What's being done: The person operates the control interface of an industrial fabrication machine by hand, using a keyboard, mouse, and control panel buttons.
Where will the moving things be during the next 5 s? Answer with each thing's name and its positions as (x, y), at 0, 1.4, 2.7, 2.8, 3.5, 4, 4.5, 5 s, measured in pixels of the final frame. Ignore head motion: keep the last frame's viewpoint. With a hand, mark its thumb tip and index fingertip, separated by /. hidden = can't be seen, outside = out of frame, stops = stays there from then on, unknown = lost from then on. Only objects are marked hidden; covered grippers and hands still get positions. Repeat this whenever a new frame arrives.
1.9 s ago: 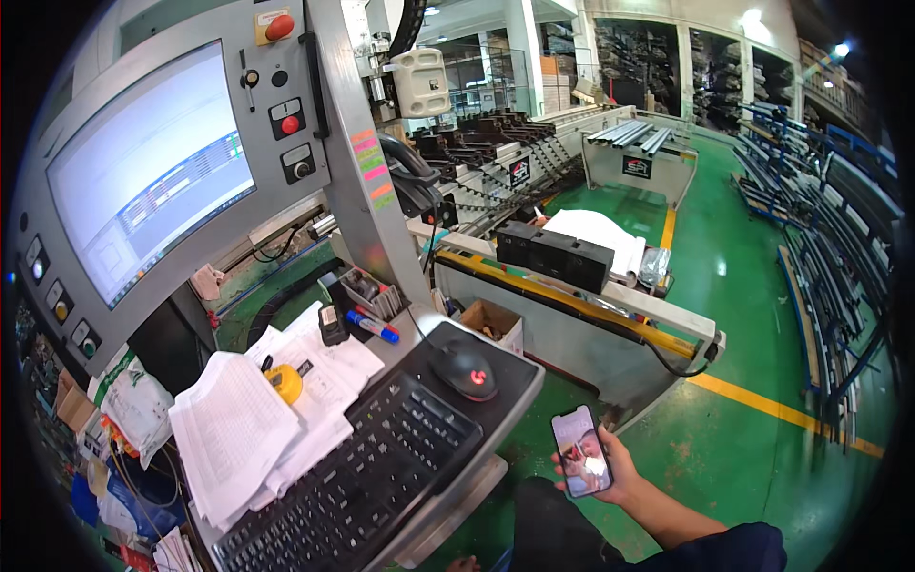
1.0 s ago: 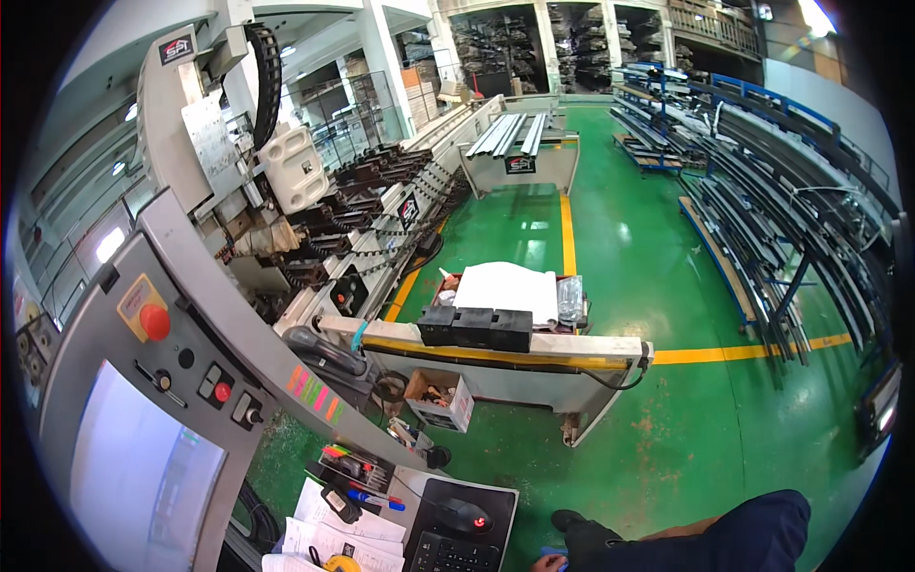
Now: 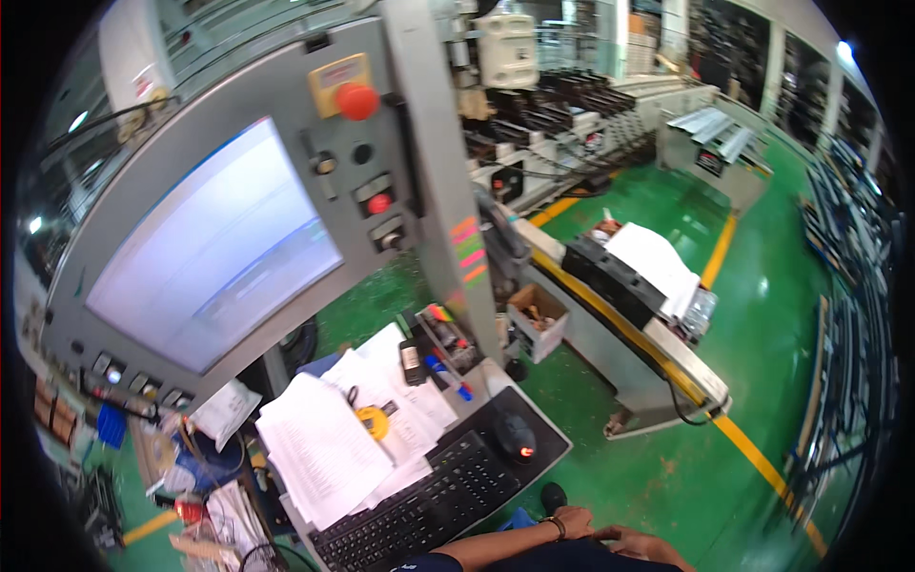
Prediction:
black computer mouse: (515, 436) (516, 422) (509, 421) (508, 420) (511, 422) (516, 413) stops
left hand: (588, 529)/(579, 525) (510, 511)/(506, 510) (502, 505)/(497, 504) (502, 505)/(497, 504) stops
right hand: (603, 549)/(597, 538) (517, 419)/(511, 387) (505, 421)/(501, 394) (507, 421)/(502, 394) (511, 423)/(503, 399) (512, 418)/(510, 384) (516, 417)/(509, 392) (516, 416)/(509, 394)

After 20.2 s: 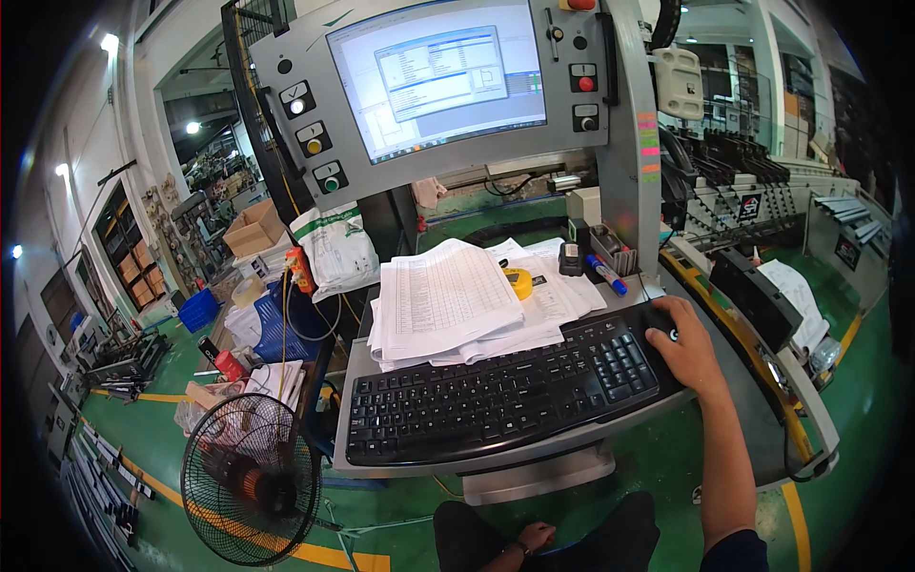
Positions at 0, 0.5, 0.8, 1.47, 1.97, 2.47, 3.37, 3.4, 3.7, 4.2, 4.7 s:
left hand: (557, 525)/(554, 529) (557, 525)/(555, 529) (557, 525)/(556, 529) (432, 423)/(432, 391) (364, 199)/(343, 165) (369, 214)/(348, 184) (379, 241)/(366, 216) (379, 242)/(367, 216) (381, 246)/(370, 222) stops

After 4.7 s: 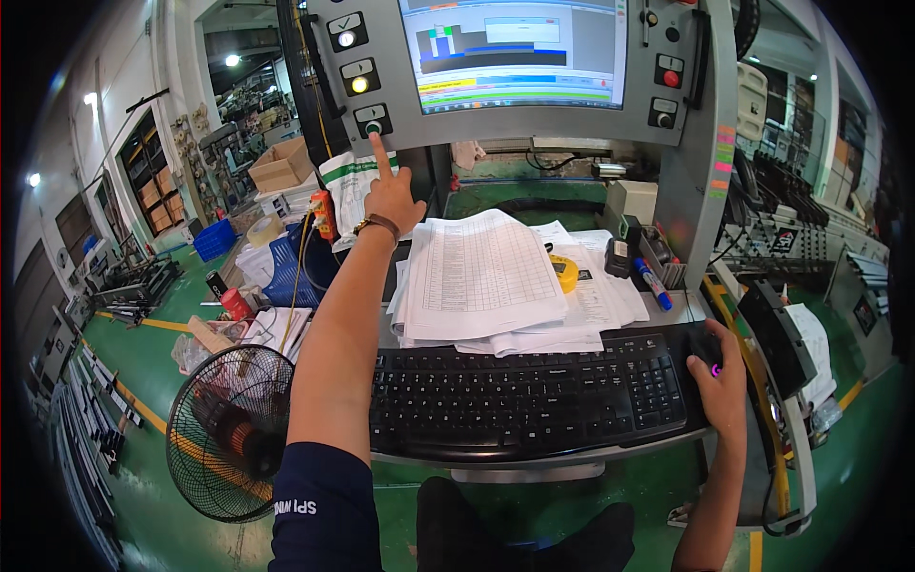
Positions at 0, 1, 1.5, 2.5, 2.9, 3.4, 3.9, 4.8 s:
left hand: (415, 204)/(405, 178) (413, 204)/(404, 179) (416, 206)/(408, 183) (399, 175)/(391, 162) (401, 177)/(387, 169) (406, 180)/(391, 173) (408, 181)/(392, 172) (415, 202)/(404, 182)

